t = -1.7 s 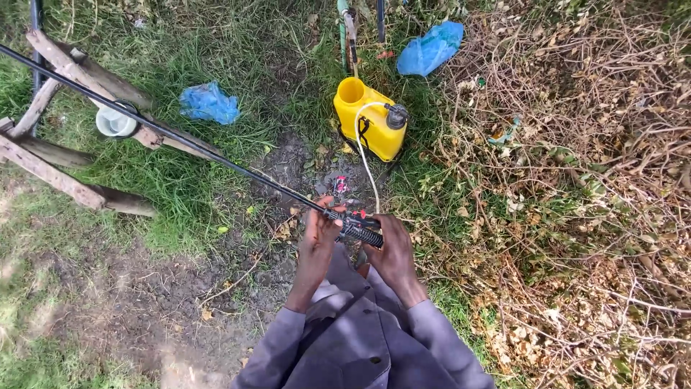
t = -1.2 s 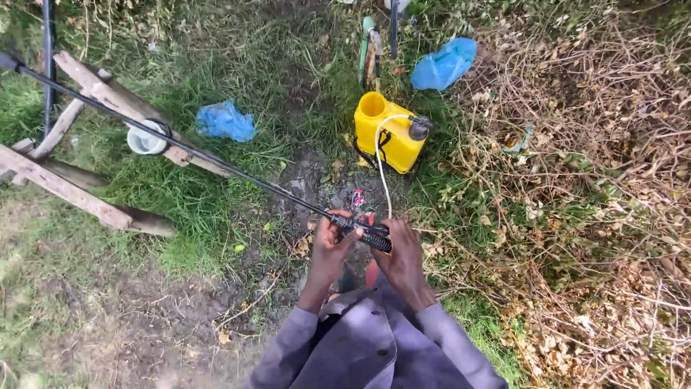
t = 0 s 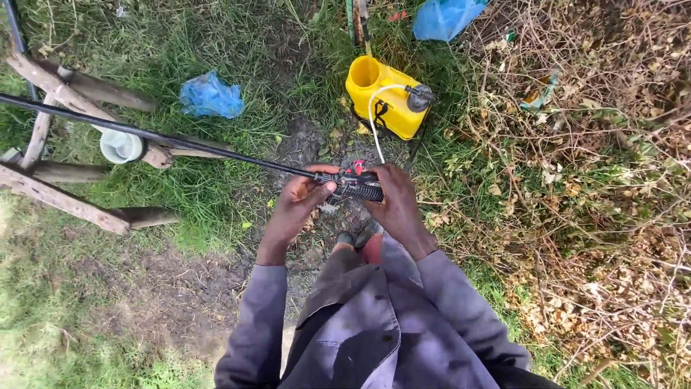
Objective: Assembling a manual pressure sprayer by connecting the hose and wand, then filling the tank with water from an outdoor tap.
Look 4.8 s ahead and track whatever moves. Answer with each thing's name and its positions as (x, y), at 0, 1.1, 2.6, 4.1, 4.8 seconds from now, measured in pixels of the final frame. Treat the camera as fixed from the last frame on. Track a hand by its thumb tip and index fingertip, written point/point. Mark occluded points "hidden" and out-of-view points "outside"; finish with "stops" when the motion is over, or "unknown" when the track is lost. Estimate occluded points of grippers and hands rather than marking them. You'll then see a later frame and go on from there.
black spray wand with trigger handle: (205, 149) outside (256, 68) (246, 74) (131, 11)
left hand: (336, 187)/(337, 170) (249, 90)/(267, 97) outside outside outside
right hand: (364, 199)/(366, 174) (297, 156)/(308, 138) (380, 167)/(391, 167) (377, 175)/(382, 158) (292, 103)/(295, 91)

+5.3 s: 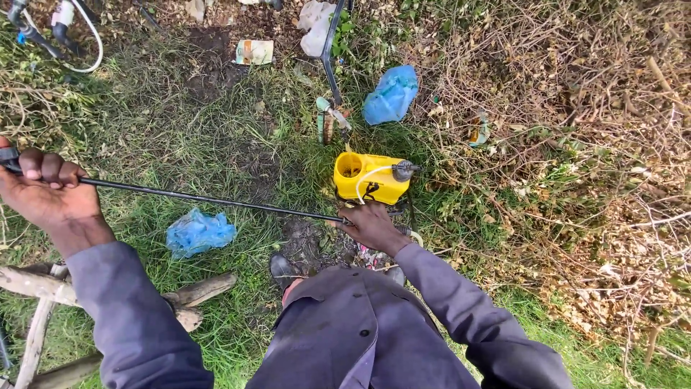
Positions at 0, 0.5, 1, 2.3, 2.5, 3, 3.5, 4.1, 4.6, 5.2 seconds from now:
black spray wand with trigger handle: (194, 198) (211, 177) (188, 167) (160, 146) (175, 149) (164, 125) (184, 149) (206, 170) (217, 183) (272, 204)
white sprayer hose: (360, 189) (360, 189) (360, 189) (342, 211) (344, 206) (345, 207) (371, 213) (369, 216) (366, 216) (366, 232)
left hand: outside/(7, 145) (251, 196)/(272, 201) (236, 186)/(260, 188) (250, 171)/(253, 164) (248, 171)/(254, 165) (250, 161)/(255, 152) (254, 182)/(257, 176) (249, 192)/(252, 188) (277, 195)/(274, 197) (336, 233)/(335, 233)
right hand: (336, 225)/(341, 218) (318, 240)/(329, 197) (329, 239)/(339, 224) (334, 217)/(333, 228) (335, 212)/(336, 230) (334, 207)/(338, 229) (323, 226)/(337, 238) (327, 228)/(337, 241) (348, 238)/(351, 244) (423, 185)/(421, 197)

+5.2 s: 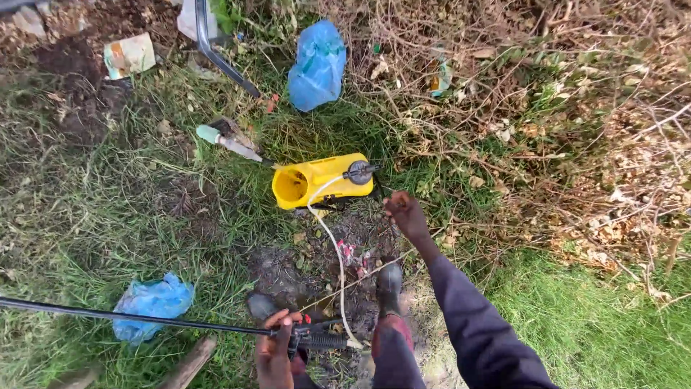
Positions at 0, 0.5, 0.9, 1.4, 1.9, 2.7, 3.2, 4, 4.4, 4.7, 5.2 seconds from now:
black spray wand with trigger handle: (178, 322) (238, 289) (253, 291) (288, 277) (348, 173) (383, 153) (380, 150) (382, 150) (378, 149) (376, 151) (379, 141)
left hand: (288, 320)/(288, 312) (334, 322)/(335, 317) (333, 320)/(331, 314) (349, 316)/(350, 311) (373, 237)/(376, 228) (381, 169)/(387, 152) (385, 164)/(391, 150) (388, 164)/(386, 155) (387, 164)/(373, 151) (385, 162)/(370, 152) (385, 161)/(388, 153)
right hand: (388, 195)/(390, 207) (373, 163)/(374, 154) (374, 162)/(380, 152) (403, 158)/(408, 156) (395, 226)/(400, 221) (394, 159)/(392, 154) (396, 159)/(399, 153) stops

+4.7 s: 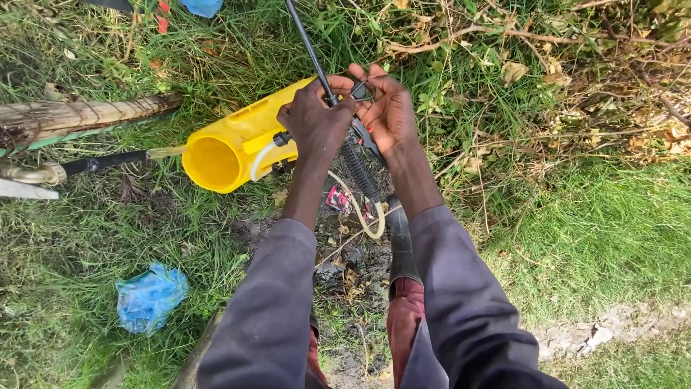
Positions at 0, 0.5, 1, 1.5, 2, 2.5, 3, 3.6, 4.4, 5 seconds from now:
black spray wand with trigger handle: (326, 86) (320, 71) (319, 72) (316, 73) (316, 70) (321, 78) (312, 92) (456, 98) (443, 0) (443, 0)
left hand: (348, 100)/(321, 85) (345, 103)/(348, 85) (347, 106)/(343, 85) (347, 106)/(344, 86) (342, 111)/(346, 91) (348, 108)/(351, 92) (342, 119)/(335, 90) (329, 282)/(323, 251) (310, 347)/(309, 333) (302, 367)/(296, 356)
right hand: (367, 78)/(372, 70) (369, 83)/(373, 73) (365, 82)/(371, 73) (365, 79)/(370, 69) (369, 86)/(378, 81) (371, 92)/(376, 85) (364, 159)/(370, 142) (433, 210)/(437, 195) (379, 209)/(383, 192) (256, 182)/(249, 121)

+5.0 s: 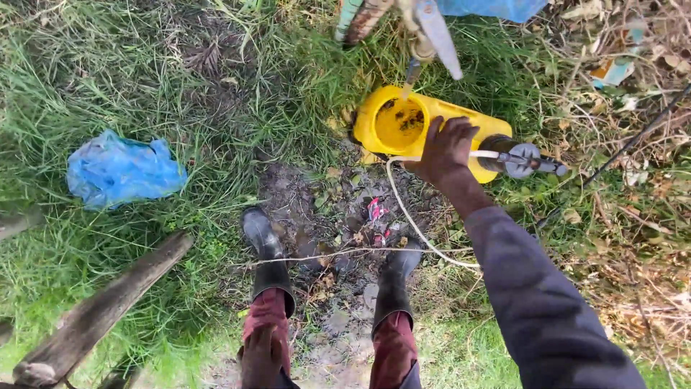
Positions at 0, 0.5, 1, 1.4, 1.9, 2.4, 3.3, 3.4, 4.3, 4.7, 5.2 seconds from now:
yellow sprayer tank: (430, 130) (424, 105) (431, 103) (436, 111) (445, 112) (436, 123) (418, 124) (417, 123) (402, 126) (408, 128) (398, 126)
white sprayer hose: (402, 207) (402, 207) (402, 207) (402, 207) (411, 212) (361, 203) (374, 202) (373, 202) (380, 210) (380, 213) (375, 200)
left hand: (277, 341)/(274, 327) (280, 339)/(277, 324) (287, 307)/(281, 298) (371, 165)/(372, 157) (447, 169)/(442, 175) (377, 182)/(370, 205) (353, 174)/(354, 171) (357, 162)/(360, 152) (378, 139)/(379, 145) (375, 141)/(384, 148) (375, 123)/(377, 138)
right hand: (403, 162)/(442, 117) (414, 129)/(463, 84) (409, 132)/(458, 85) (409, 136)/(458, 94) (411, 140)/(459, 98) (407, 151)/(452, 113) (402, 153)/(450, 119) (401, 154)/(450, 120) (385, 141)/(431, 126) (409, 131)/(431, 109) (414, 121)/(429, 113)

